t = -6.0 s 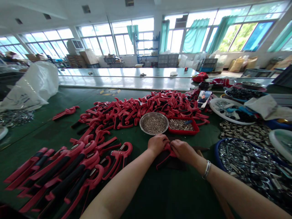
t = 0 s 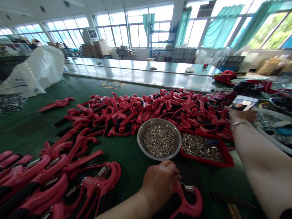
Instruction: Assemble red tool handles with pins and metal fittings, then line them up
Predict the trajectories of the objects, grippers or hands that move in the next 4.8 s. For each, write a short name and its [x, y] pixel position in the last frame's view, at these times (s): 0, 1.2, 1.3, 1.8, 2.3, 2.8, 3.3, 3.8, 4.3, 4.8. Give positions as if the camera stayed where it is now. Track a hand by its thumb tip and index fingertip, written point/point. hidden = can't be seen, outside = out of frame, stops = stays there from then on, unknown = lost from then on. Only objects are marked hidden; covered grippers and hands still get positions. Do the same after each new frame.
red hand gripper with spring: [183, 202] [184, 205] [184, 206] [180, 211] stops
left hand: [180, 176]/[178, 175] [181, 177]/[179, 176] [182, 178]/[180, 176] outside outside [183, 207]/[180, 208] [144, 159]/[142, 159] [131, 150]/[132, 147] stops

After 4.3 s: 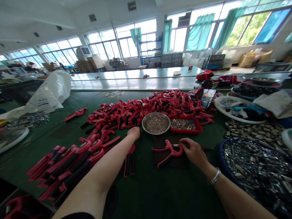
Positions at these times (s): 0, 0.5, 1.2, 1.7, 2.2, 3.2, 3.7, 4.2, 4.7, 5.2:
left hand: [138, 133]/[139, 132] [139, 133]/[139, 132] [138, 133]/[137, 133] [133, 131]/[133, 130] [138, 133]/[139, 132] [173, 152]/[171, 155] [158, 143]/[160, 143] [160, 146]/[160, 146] [170, 145]/[171, 145] [170, 146]/[170, 146]
right hand: [181, 143]/[180, 142] [182, 143]/[180, 140] [182, 143]/[179, 139] [183, 147]/[177, 144] [181, 145]/[179, 142] [172, 150]/[171, 150] [173, 148]/[172, 148] [173, 149]/[172, 148] [175, 152]/[171, 149] [177, 156]/[171, 148]

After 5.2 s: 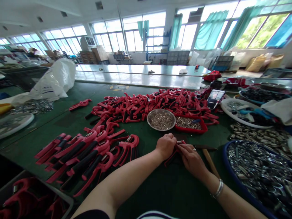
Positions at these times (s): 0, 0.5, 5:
red hand gripper with spring: [176, 151] [177, 150] [135, 147]
left hand: [175, 143]/[175, 143] [176, 145]/[175, 144] [132, 115]/[132, 112]

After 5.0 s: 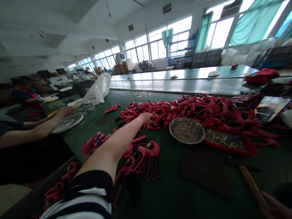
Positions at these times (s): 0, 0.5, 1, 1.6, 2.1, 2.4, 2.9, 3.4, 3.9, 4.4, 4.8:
red handle with black grip: [152, 119] [154, 120] [182, 132] [186, 179] [198, 181] [203, 186] [204, 183] [202, 183] [226, 193] [241, 195] [231, 189]
metal spring fitting: hidden hidden hidden hidden hidden hidden hidden hidden outside [280, 208] [266, 205]
left hand: [154, 123]/[155, 119] [157, 120]/[157, 116] [173, 120]/[182, 129] [203, 182]/[189, 164] [214, 190]/[203, 185] [221, 196]/[210, 190] [219, 191]/[206, 186] [218, 191]/[205, 185] [252, 205]/[236, 199] [266, 195]/[255, 193] [258, 201]/[245, 191]

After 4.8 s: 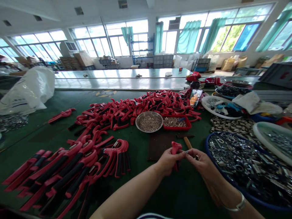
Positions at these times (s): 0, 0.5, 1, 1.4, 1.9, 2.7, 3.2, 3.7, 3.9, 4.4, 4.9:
red handle with black grip: [176, 153] [165, 151] [166, 153] [168, 155] [165, 153] [162, 161] [162, 160] [162, 161] [162, 156] [161, 156] [162, 161]
metal spring fitting: [191, 155] [181, 152] [177, 152] [179, 155] [176, 149] [173, 144] [171, 144] [169, 149] [159, 143] [167, 155] [166, 151]
left hand: [187, 154]/[183, 152] [175, 150]/[172, 150] [174, 151]/[173, 152] [176, 153]/[174, 154] [176, 151]/[172, 151] [163, 147]/[168, 156] [163, 147]/[167, 156] [163, 149]/[167, 160] [160, 144]/[166, 153] [161, 145]/[165, 153] [163, 147]/[168, 153]
right hand: [184, 154]/[185, 157] [181, 151]/[177, 146] [181, 152]/[177, 149] [183, 154]/[180, 152] [178, 150]/[180, 145] [172, 145]/[173, 137] [170, 147]/[171, 139] [172, 148]/[173, 145] [171, 162]/[167, 156] [172, 156]/[168, 155] [168, 150]/[165, 146]

